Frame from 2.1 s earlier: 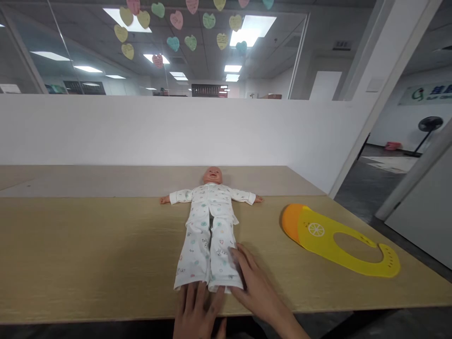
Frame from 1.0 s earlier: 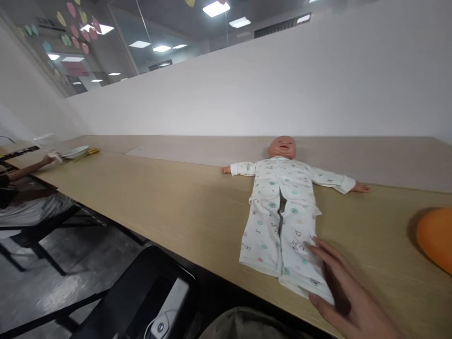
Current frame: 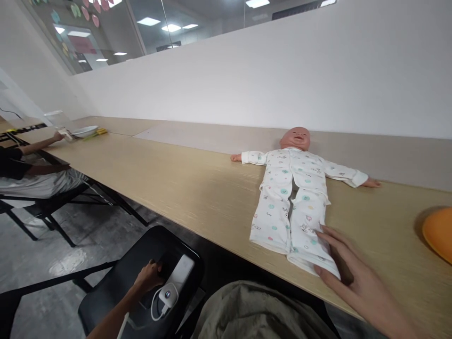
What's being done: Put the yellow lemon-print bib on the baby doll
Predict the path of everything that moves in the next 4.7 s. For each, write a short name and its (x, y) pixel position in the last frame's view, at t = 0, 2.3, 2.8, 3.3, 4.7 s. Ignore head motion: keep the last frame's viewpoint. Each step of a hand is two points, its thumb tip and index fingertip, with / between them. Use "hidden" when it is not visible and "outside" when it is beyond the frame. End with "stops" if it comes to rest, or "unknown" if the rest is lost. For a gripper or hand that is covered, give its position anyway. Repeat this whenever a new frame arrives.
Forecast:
left hand: (158, 282)/(160, 274) (162, 273)/(157, 269) unknown

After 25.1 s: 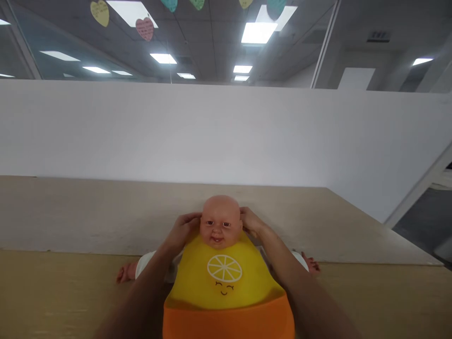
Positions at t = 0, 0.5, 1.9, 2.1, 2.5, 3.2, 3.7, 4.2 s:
yellow lemon-print bib with orange pocket: (225, 285) (224, 282) (223, 278) (223, 276) (223, 275) (219, 271) (212, 266) (212, 267)
baby doll in white pajamas: (222, 262) (222, 261) (219, 289) stops
left hand: (205, 221)/(209, 218) (206, 220)/(209, 218) (200, 223)/(203, 228) (200, 226)/(205, 227) (199, 229)/(201, 223) (197, 240)/(198, 241) (196, 237)/(199, 234) (198, 234)/(200, 221)
right hand: (232, 222)/(229, 222) (241, 220)/(236, 220) (234, 223)/(226, 224) unknown

